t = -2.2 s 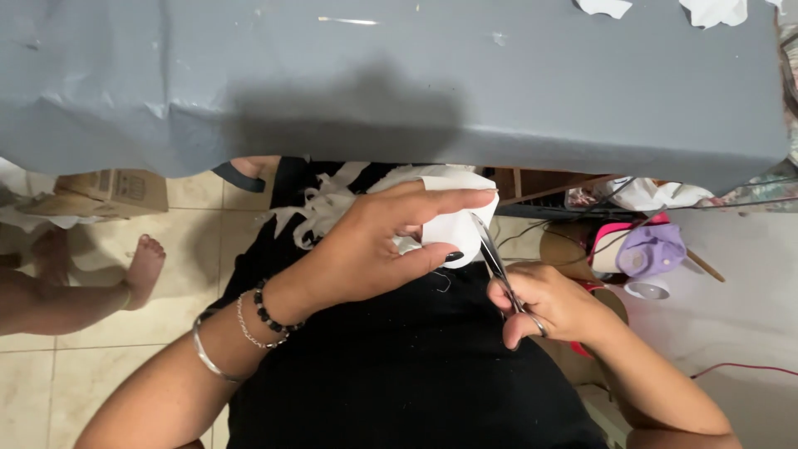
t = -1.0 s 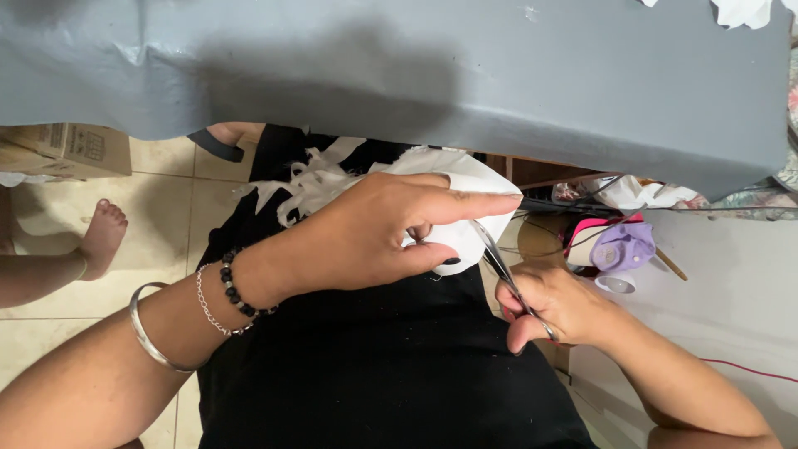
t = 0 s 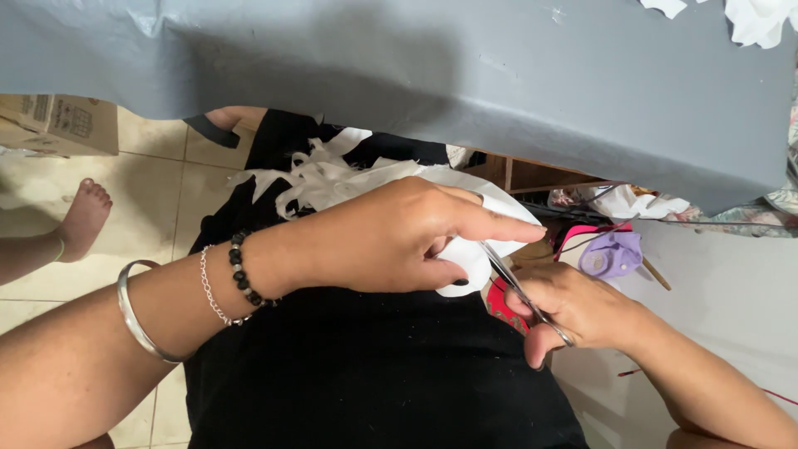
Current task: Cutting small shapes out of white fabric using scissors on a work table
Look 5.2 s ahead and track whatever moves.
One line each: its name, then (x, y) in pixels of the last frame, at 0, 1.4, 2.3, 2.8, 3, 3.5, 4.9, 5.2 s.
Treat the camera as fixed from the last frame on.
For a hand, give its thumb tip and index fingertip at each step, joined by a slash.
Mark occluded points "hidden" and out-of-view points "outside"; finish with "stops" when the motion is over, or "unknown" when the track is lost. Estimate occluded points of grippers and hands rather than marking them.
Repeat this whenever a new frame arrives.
metal scissors: (520, 291) (518, 294) (575, 218) (587, 228) (582, 232) (569, 229) (501, 246) (498, 243)
white fabric strip with frayed edge: (485, 222) (475, 226) (468, 175) (449, 174) (428, 166) (440, 157) (501, 133) (486, 142)
left hand: (454, 271)/(539, 237) (434, 273)/(534, 242) (483, 221)/(494, 143) (462, 189)/(456, 132) (461, 189)/(450, 127) (477, 210)/(493, 149) (528, 205)/(555, 125) (524, 204)/(544, 131)
right hand: (538, 357)/(531, 312) (526, 362)/(546, 317) (477, 247)/(511, 229) (496, 259)/(525, 249) (494, 260)/(520, 252) (505, 256)/(517, 236) (478, 317)/(494, 276) (472, 313)/(490, 272)

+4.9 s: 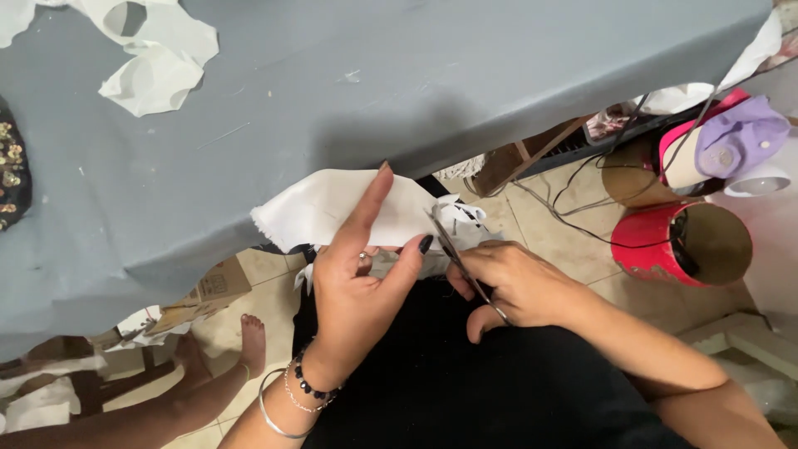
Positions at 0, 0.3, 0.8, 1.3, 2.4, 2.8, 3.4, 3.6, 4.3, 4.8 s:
metal scissors: (459, 263) (453, 263) (447, 265) (449, 267) (447, 275) (451, 277) (452, 277) (453, 276) stops
white fabric strip with frayed edge: (343, 210) (337, 222) (328, 231) (326, 234) (330, 241) (328, 242) (325, 241) (329, 242) (336, 236) (330, 233)
left hand: (413, 241)/(385, 173) (413, 239)/(374, 187) (409, 245)/(360, 198) (406, 250)/(355, 202) (407, 261)/(363, 211) (399, 271)/(365, 215) (394, 281)/(372, 223) (396, 284)/(384, 225) (398, 284)/(387, 220) (391, 289)/(380, 227)
right hand: (460, 340)/(470, 292) (450, 340)/(463, 290) (450, 338)/(457, 299) (451, 339)/(461, 306) (456, 346)/(457, 312) (461, 348)/(467, 313) (467, 350)/(472, 313) (469, 355)/(469, 313) (465, 347)/(464, 306) (469, 343)/(472, 307)

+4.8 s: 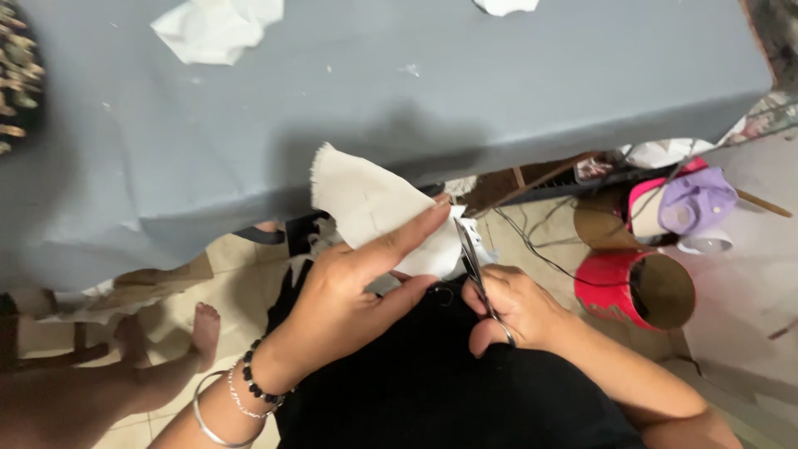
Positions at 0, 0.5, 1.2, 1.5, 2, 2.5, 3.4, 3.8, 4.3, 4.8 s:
metal scissors: (476, 276) (482, 275) (474, 270) (480, 286) (485, 277) (490, 287) (505, 292) (505, 292) (505, 294) (516, 303)
white fabric strip with frayed edge: (383, 211) (397, 216) (390, 206) (381, 205) (394, 199) (403, 194) (414, 202) (418, 209) (423, 212) (424, 228)
left hand: (430, 276)/(439, 211) (434, 292)/(455, 215) (436, 265)/(434, 212) (426, 260)/(431, 209) (431, 266)/(448, 210) (423, 269)/(452, 214) (410, 278)/(456, 229) (400, 291)/(464, 242) (403, 289)/(470, 239) (401, 302)/(467, 262)
right hand: (486, 342)/(482, 310) (467, 331)/(489, 308) (480, 350)/(487, 319) (493, 353)/(479, 319) (487, 344)/(485, 309) (499, 348)/(496, 317) (523, 360)/(526, 324) (530, 364)/(532, 324) (526, 364)/(525, 323) (550, 375)/(554, 328)

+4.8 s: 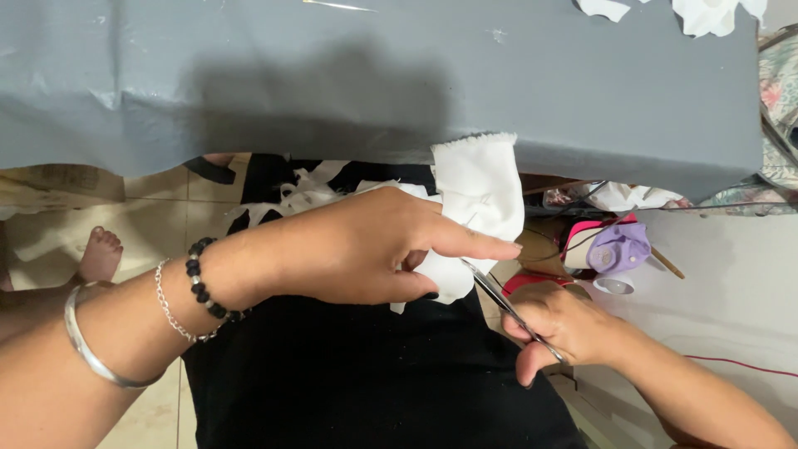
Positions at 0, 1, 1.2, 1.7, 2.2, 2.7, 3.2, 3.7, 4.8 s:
metal scissors: (503, 304) (508, 322) (503, 317) (495, 312) (496, 310) (495, 316) (493, 313) (493, 316) (503, 301)
white fabric strip with frayed edge: (476, 210) (476, 239) (470, 237) (468, 233) (472, 232) (473, 238) (473, 237) (474, 238) (485, 216)
left hand: (428, 282)/(515, 256) (405, 297)/(503, 293) (413, 301)/(509, 278) (436, 281)/(499, 263) (435, 278)/(503, 259) (441, 292)/(512, 273) (439, 284)/(516, 263) (437, 291)/(516, 270) (465, 256)/(471, 199)
right hand: (525, 379)/(531, 335) (526, 393)/(534, 344) (522, 388)/(536, 341) (522, 385)/(527, 341) (516, 381)/(525, 336) (517, 386)/(519, 339) (512, 382)/(513, 335) (512, 385)/(515, 337) (515, 373)/(500, 328)

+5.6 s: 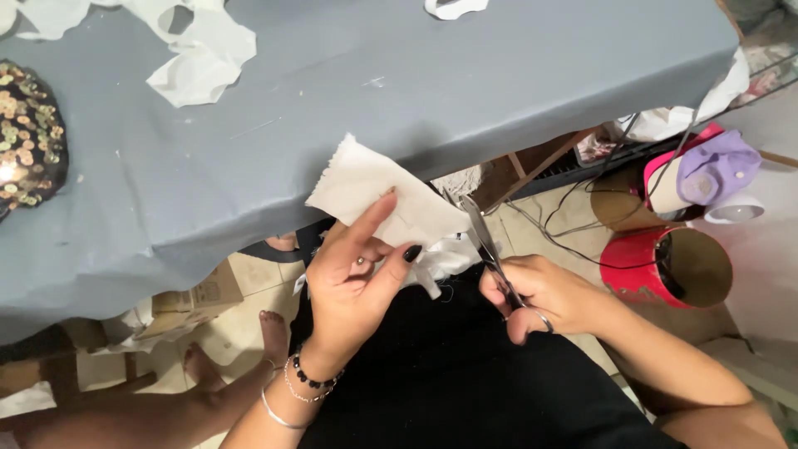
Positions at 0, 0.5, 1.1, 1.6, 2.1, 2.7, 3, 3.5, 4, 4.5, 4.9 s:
metal scissors: (493, 257) (490, 261) (475, 268) (468, 268) (463, 263) (460, 263) (458, 265) (464, 268) stops
white fabric strip with frayed edge: (384, 195) (395, 190) (407, 193) (405, 201) (395, 216) (386, 223) stops
left hand: (409, 252)/(379, 200) (428, 241)/(400, 186) (439, 240)/(406, 178) (448, 245)/(410, 197) (435, 243)/(403, 214) (430, 250)/(389, 222) (429, 255)/(394, 225) (437, 260)/(404, 223) (428, 262)/(394, 229) (428, 266)/(400, 231) (429, 254)/(403, 228)
right hand: (516, 339)/(501, 304) (506, 338)/(498, 304) (488, 351)/(481, 304) (465, 344)/(472, 298) (475, 334)/(464, 304) (467, 338)/(467, 311) (461, 345)/(475, 317) (491, 351)/(464, 307) (480, 353)/(474, 315) (470, 354)/(477, 316) (469, 358)/(469, 313)

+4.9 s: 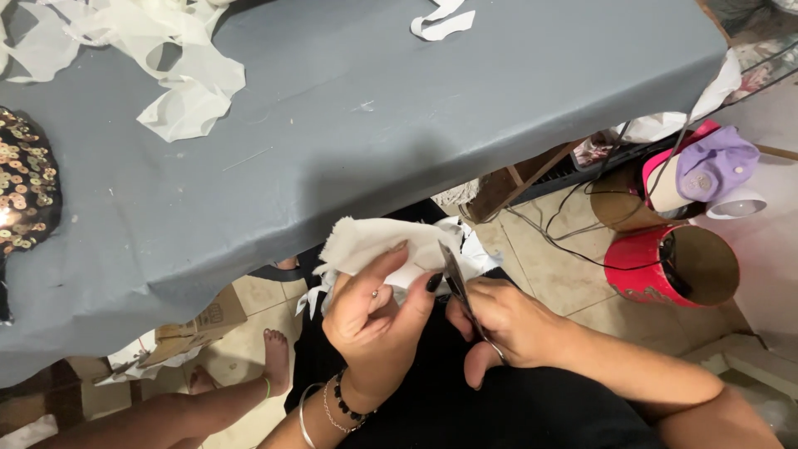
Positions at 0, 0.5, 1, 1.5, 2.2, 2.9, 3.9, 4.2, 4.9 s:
metal scissors: (460, 289) (459, 285) (461, 285) (469, 286) (476, 286) (485, 280) (502, 284) (495, 288) (487, 284)
white fabric strip with frayed edge: (385, 249) (387, 251) (382, 256) (389, 253) (401, 248) (403, 243) (410, 243) (406, 238) (403, 252)
left hand: (427, 274)/(399, 250) (431, 272)/(404, 251) (423, 280)/(400, 258) (423, 285)/(411, 254) (423, 295)/(421, 253) (416, 289)/(416, 244) (392, 285)/(410, 270) (402, 275)/(393, 266) (384, 288)/(406, 267)
right hand: (472, 380)/(471, 331) (473, 368)/(467, 322) (474, 368)/(478, 327) (480, 366)/(490, 326) (488, 358)/(477, 314) (491, 346)/(490, 316) (520, 355)/(527, 322) (509, 355)/(513, 321) (495, 349)/(509, 317)

